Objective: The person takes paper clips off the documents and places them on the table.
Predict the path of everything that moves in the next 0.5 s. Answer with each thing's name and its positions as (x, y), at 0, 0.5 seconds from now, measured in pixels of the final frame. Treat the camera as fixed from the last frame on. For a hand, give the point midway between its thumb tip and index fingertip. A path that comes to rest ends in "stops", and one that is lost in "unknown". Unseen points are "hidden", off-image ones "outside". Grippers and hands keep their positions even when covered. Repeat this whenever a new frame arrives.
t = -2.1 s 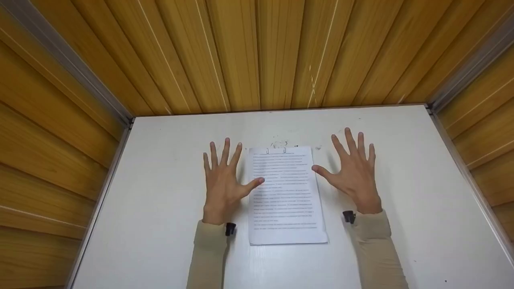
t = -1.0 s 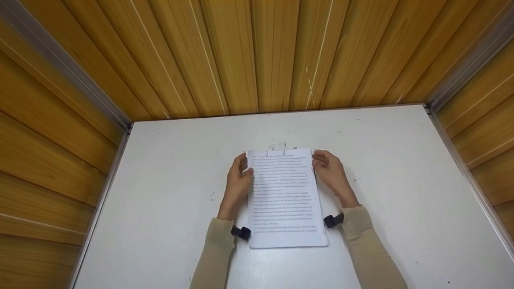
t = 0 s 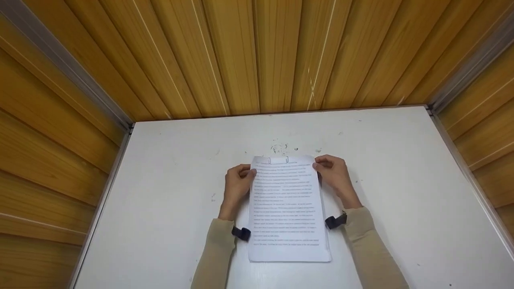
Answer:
right hand: (319, 166) (320, 155)

